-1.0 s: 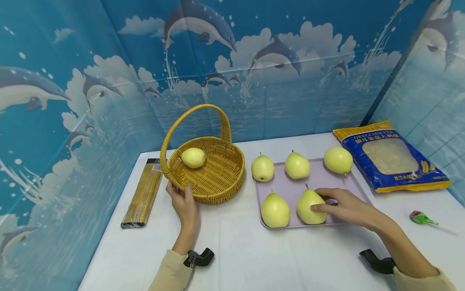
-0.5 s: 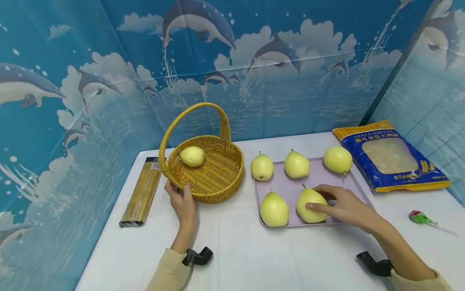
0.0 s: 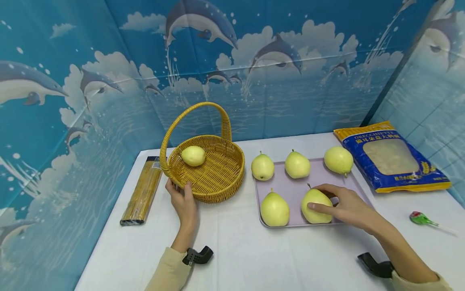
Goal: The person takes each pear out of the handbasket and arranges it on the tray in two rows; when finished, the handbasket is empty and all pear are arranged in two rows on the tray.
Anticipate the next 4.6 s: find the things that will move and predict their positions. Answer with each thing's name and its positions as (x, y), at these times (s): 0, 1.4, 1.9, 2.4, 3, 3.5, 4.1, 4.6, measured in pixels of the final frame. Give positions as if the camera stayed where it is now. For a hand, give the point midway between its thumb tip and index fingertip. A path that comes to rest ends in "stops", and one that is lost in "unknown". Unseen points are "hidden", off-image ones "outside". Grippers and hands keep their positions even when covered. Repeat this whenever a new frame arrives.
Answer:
right hand: (318, 197) (314, 198) (315, 191) (295, 164) (241, 147) (217, 141) (202, 138) (199, 149)

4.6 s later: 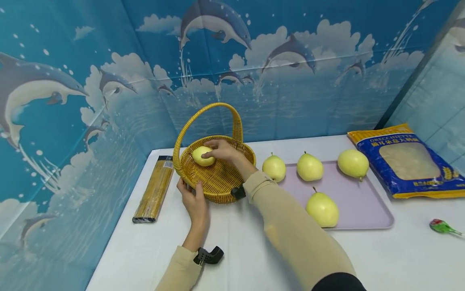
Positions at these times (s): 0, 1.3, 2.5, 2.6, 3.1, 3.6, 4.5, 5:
yellow-green pear: (203, 156) (198, 170) (242, 162) (252, 162) (331, 177) (364, 202) (380, 208) (378, 208)
right hand: (210, 150) (202, 166) (249, 154) (259, 154) (343, 167) (377, 192) (382, 197) (380, 197)

